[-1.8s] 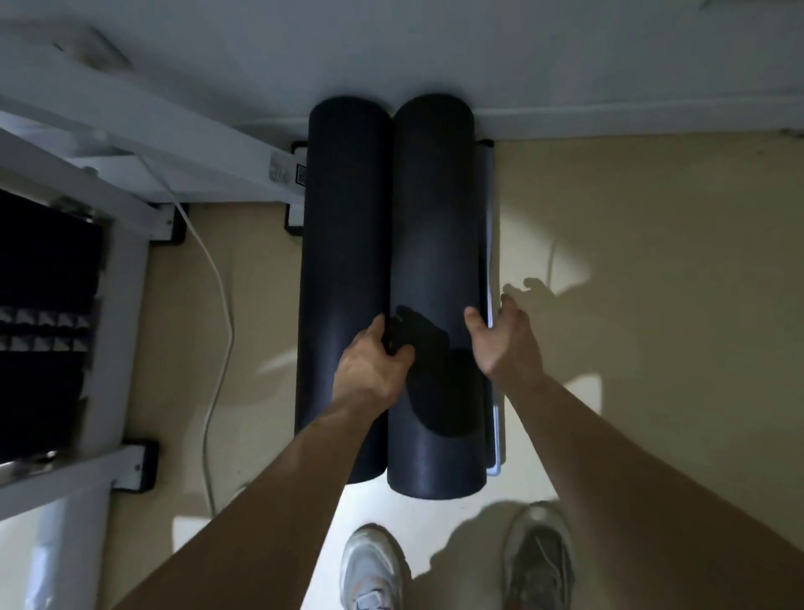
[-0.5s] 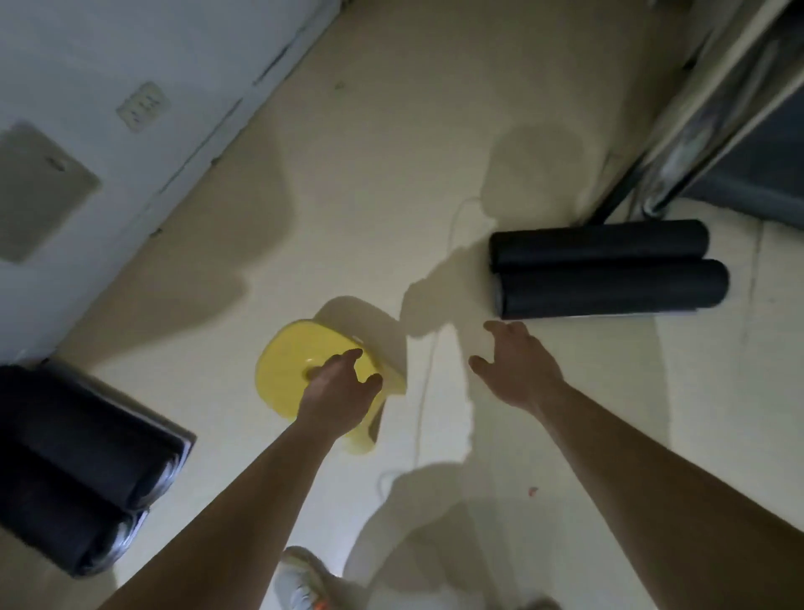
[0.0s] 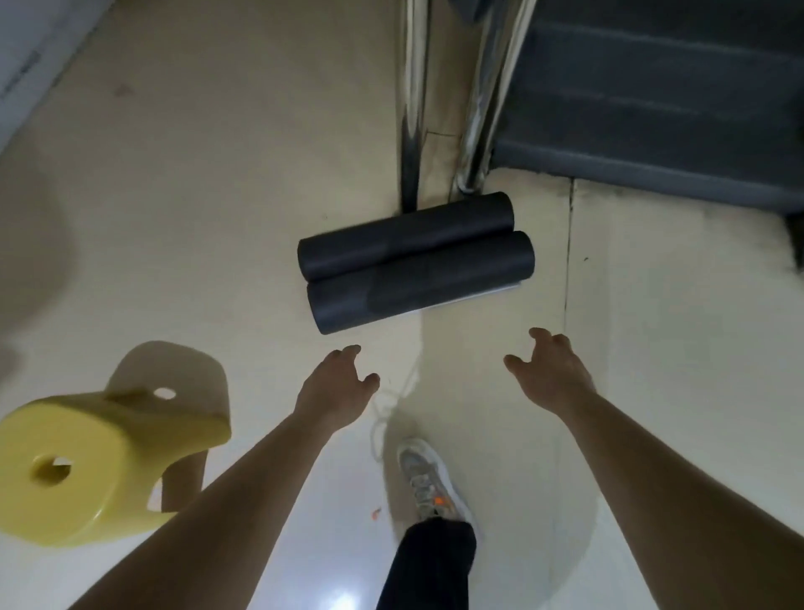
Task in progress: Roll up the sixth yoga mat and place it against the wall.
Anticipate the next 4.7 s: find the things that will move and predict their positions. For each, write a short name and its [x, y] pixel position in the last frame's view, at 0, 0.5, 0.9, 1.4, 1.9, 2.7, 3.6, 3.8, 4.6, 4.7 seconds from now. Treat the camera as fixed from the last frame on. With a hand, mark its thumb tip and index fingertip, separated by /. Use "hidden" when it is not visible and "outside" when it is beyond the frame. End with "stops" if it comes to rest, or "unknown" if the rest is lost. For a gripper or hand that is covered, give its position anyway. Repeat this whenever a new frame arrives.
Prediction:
rolled black yoga mat: [421, 282] [421, 282] [431, 276] [431, 280] [435, 312] [423, 352] outside outside outside outside
left hand: [373, 371]/[355, 342] [366, 295]/[327, 298] [341, 277]/[313, 306] [373, 280]/[351, 264] [422, 284]/[394, 298] [413, 335]/[396, 337] outside outside outside outside
right hand: [509, 354]/[534, 328] [499, 277]/[522, 263] [506, 250]/[532, 252] [486, 259]/[521, 288] [449, 283]/[454, 302] [428, 316]/[437, 328] outside outside outside outside

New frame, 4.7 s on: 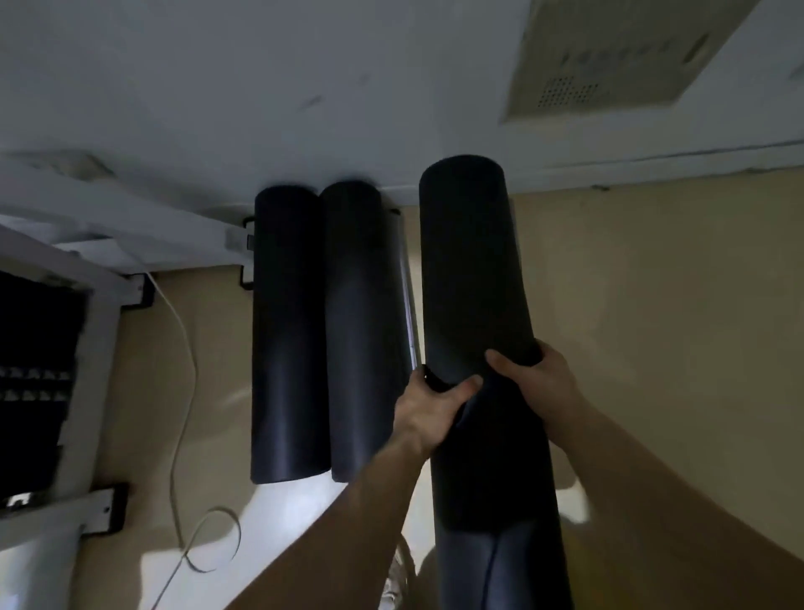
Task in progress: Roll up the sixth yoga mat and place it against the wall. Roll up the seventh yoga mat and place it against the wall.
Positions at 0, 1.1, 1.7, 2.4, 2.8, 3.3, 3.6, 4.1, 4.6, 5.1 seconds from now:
rolled black yoga mat: [485, 384] [428, 320] stops
left hand: [488, 376]/[447, 367] [412, 349]/[394, 331] outside/[631, 574] unknown
right hand: [484, 355]/[502, 342] [483, 329]/[512, 320] outside unknown

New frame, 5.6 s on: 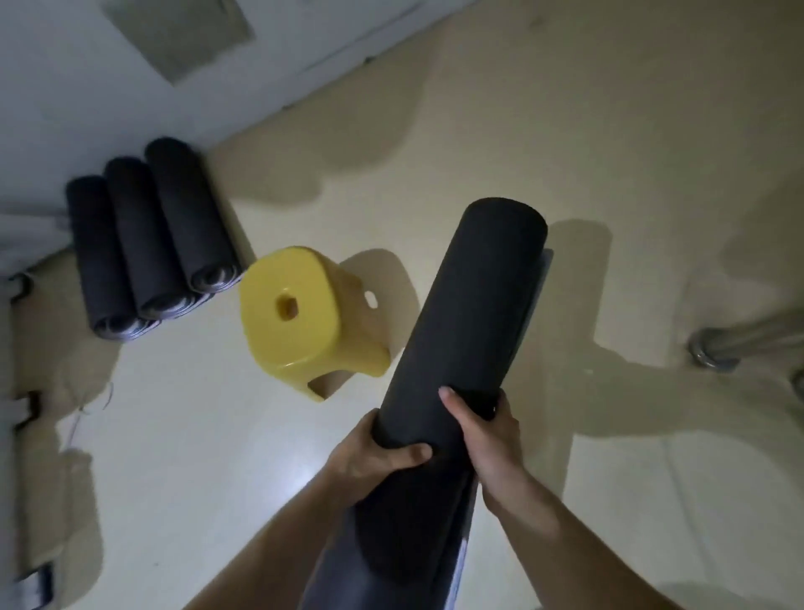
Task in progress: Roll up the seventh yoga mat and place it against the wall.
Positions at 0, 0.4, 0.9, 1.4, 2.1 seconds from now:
rolled black yoga mat: [437, 396] [294, 308] [252, 227] [294, 228] [299, 236]
left hand: [432, 451]/[402, 419] [117, 303]/[146, 304] [76, 146]/[105, 167] [169, 156]/[182, 177] [219, 194]/[211, 186]
right hand: [439, 390]/[470, 383] [105, 261]/[184, 240] [77, 125]/[124, 124] [168, 153]/[192, 145] [221, 180]/[237, 179]

